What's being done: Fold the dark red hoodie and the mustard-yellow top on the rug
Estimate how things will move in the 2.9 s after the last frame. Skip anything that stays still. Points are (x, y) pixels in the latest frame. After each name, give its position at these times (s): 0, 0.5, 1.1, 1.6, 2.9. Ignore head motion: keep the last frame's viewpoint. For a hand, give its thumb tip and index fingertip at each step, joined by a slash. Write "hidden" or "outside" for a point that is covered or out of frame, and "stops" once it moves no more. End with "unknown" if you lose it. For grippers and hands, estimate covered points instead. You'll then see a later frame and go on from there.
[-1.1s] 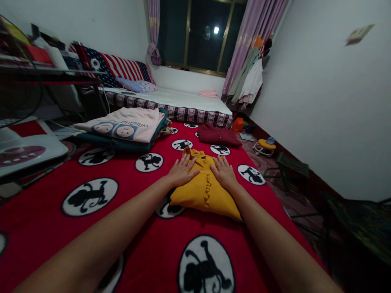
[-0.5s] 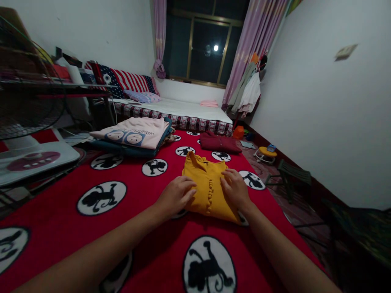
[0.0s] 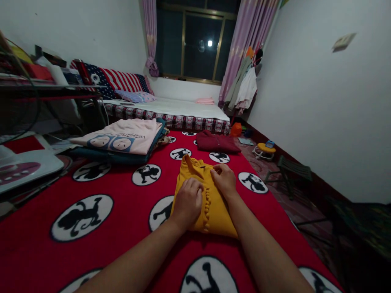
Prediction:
left hand: (199, 191)/(203, 193) (199, 190)/(204, 191) (203, 190)/(206, 184) (203, 191)/(206, 181) (203, 193)/(192, 178)
right hand: (213, 171)/(213, 169) (216, 181)/(217, 180) (220, 172)/(227, 168) (232, 167)/(229, 158) (186, 161)/(189, 160)

